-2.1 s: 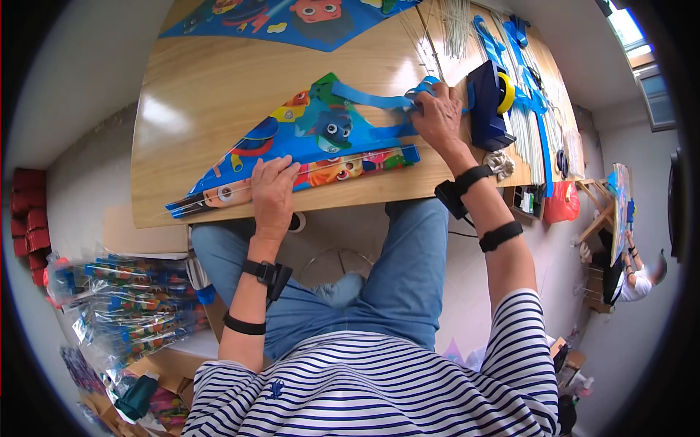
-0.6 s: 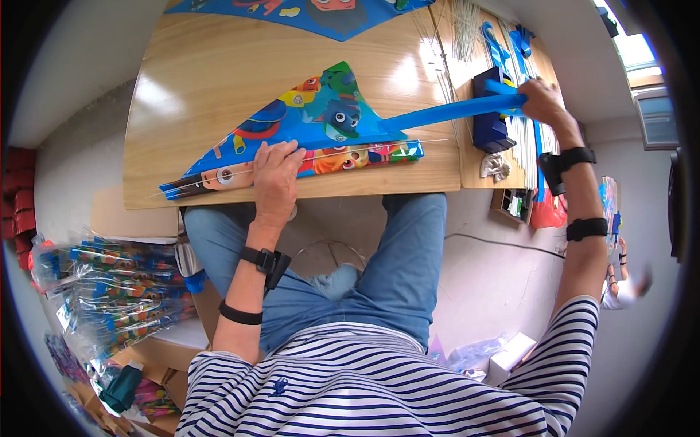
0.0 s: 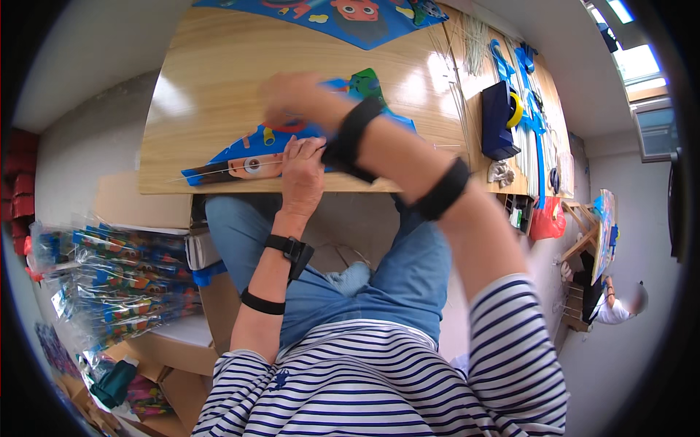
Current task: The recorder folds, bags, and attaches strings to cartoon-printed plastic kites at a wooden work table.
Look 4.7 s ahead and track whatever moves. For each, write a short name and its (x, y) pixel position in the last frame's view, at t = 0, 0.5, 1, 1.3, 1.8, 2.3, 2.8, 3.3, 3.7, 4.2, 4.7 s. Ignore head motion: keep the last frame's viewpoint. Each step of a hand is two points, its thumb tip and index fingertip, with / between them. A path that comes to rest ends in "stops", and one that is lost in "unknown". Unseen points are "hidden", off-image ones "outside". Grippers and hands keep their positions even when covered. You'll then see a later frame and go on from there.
blue cartoon-printed kite with ribbon tails: (311, 144) (315, 136) (321, 135) (324, 133) (324, 133) (330, 127) (323, 124) (326, 124) (325, 125) (320, 135) (309, 141)
left hand: (327, 161)/(329, 146) (327, 158)/(332, 147) (324, 158)/(329, 147) (323, 158)/(328, 148) (324, 159)/(327, 148) (322, 153)/(327, 142) (397, 136)/(385, 123) (393, 131)/(384, 123) (396, 131)/(389, 121) (284, 118)/(279, 107) (236, 146)/(229, 138)
right hand: (282, 119)/(281, 107) (352, 141)/(372, 104) (323, 172)/(341, 127) (321, 173)/(338, 128) (322, 170)/(344, 126) unknown

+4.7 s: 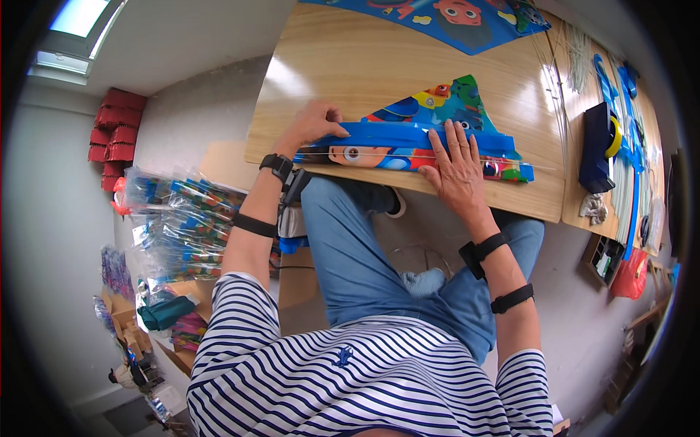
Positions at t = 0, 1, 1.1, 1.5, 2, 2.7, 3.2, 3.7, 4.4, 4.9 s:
blue cartoon-printed kite with ribbon tails: (410, 140) (417, 138) (419, 138) (423, 137) (422, 139) (427, 140) (424, 138) (425, 139) (419, 138) (420, 139)
left hand: (341, 134)/(335, 126) (391, 127)/(382, 121) (407, 128)/(398, 122) (420, 122)/(405, 125) (403, 129)/(417, 127) (418, 154)/(421, 136) (420, 155)/(424, 137) (421, 156)/(424, 136) (406, 159)/(402, 140) (396, 166)/(397, 149)
right hand: (422, 167)/(434, 129) (419, 166)/(431, 131) (418, 166)/(430, 130) (417, 165)/(433, 130) (417, 166)/(441, 129) (419, 166)/(444, 123) (423, 166)/(449, 121) (431, 170)/(438, 139) stops

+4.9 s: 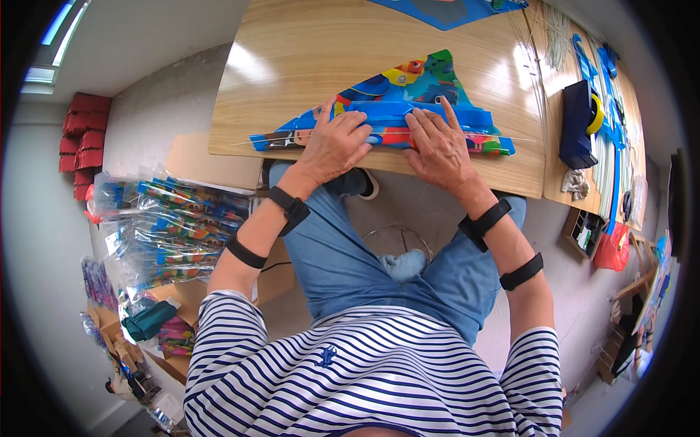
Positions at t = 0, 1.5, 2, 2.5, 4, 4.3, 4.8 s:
blue cartoon-printed kite with ribbon tails: (392, 117) (394, 103) (401, 100) (398, 102) (410, 102) (391, 100) (388, 110)
left hand: (368, 146)/(368, 129) (373, 131)/(378, 112) (376, 149)/(388, 119) (374, 147)/(386, 118) (403, 113)/(410, 85) (327, 120)/(336, 103) (329, 111)/(330, 100)
right hand: (409, 150)/(412, 118) (409, 107)/(414, 103) (419, 107)/(431, 102) (432, 139)/(439, 111) (435, 128)/(436, 119) (440, 126)/(439, 117) (450, 118)/(450, 112)

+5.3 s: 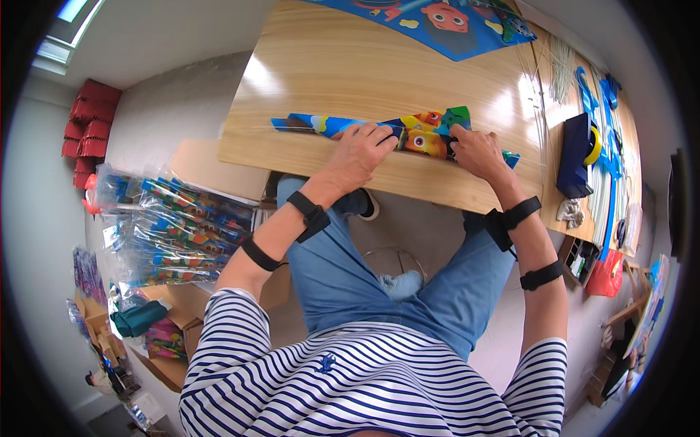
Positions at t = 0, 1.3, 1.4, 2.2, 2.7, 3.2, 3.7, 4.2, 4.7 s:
left hand: (380, 154)/(395, 141) (365, 137)/(377, 127) (364, 136)/(376, 127) (419, 165)/(434, 141) (421, 170)/(434, 143) (424, 170)/(435, 142) (327, 135)/(320, 99) (343, 134)/(343, 114) (327, 113)/(329, 109)
right hand: (456, 143)/(458, 140) (451, 151)/(452, 140) (451, 151)/(453, 140) (448, 144)/(465, 131) (458, 129)/(456, 128) (449, 158)/(450, 150) (453, 160)/(451, 146) stops

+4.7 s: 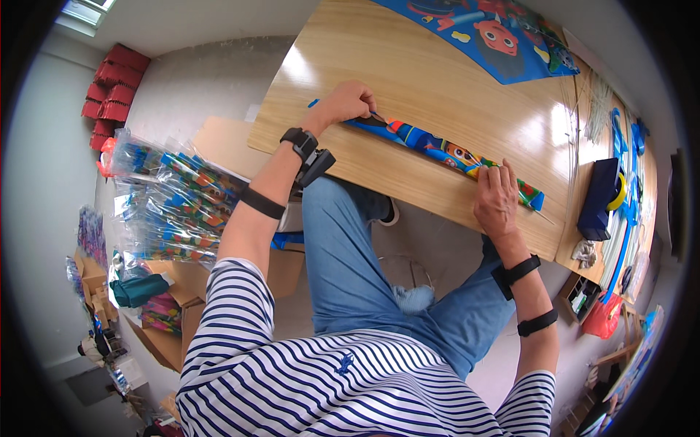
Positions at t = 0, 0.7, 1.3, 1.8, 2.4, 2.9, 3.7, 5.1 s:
blue cartoon-printed kite with ribbon tails: (429, 145) (430, 145) (434, 146) (445, 151) (445, 147) (424, 179) (418, 168) (266, 209)
left hand: (367, 114)/(369, 111) (415, 172)/(424, 130) (330, 113)/(317, 79) (466, 177)/(485, 164) (442, 191)/(436, 173) (429, 200)/(429, 180) (415, 233)/(408, 199) (276, 223)/(277, 218)
right hand: (486, 186)/(485, 169) (487, 185)/(486, 170) (485, 187)/(485, 172) (474, 178)/(478, 169) (467, 178)/(462, 179) (426, 213)/(423, 205) (417, 188)/(413, 173) (319, 243)/(315, 235)

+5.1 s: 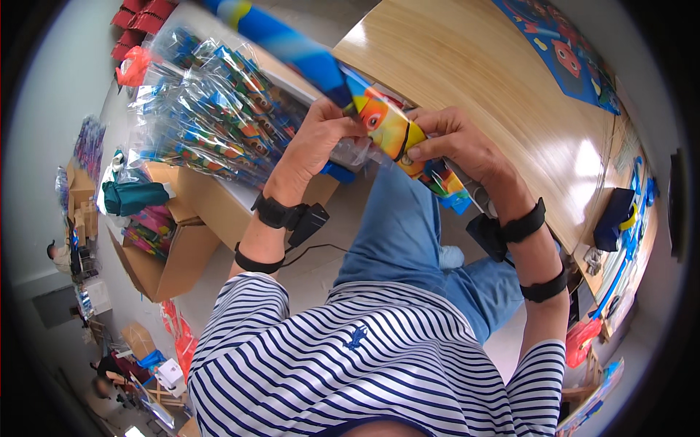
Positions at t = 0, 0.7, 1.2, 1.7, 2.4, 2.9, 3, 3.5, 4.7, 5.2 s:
blue cartoon-printed kite with ribbon tails: (366, 107) (543, 146) (549, 114) (582, 161) (539, 264) (508, 290) (509, 291) (509, 292) (506, 271) (509, 239)
long clear plastic sleeve: (355, 151) (448, 159) (504, 81) (502, 112) (511, 114) (513, 115) (513, 114) (511, 116) (530, 143) (512, 171)
left hand: (369, 125)/(371, 121) (390, 122)/(389, 109) outside (505, 149)/(521, 121) (501, 158)/(503, 144) (501, 156)/(501, 145) (502, 157)/(502, 146) (504, 154)/(503, 146) (525, 225)/(524, 224) (514, 215)/(510, 206)
right hand: (418, 155)/(407, 149) (544, 200)/(531, 191) (544, 137)/(537, 133) (573, 184)/(568, 176) (533, 321)/(527, 313) (504, 355)/(499, 348) (506, 355)/(501, 349) (505, 356)/(499, 350) (500, 325)/(494, 320) (500, 298)/(494, 294)

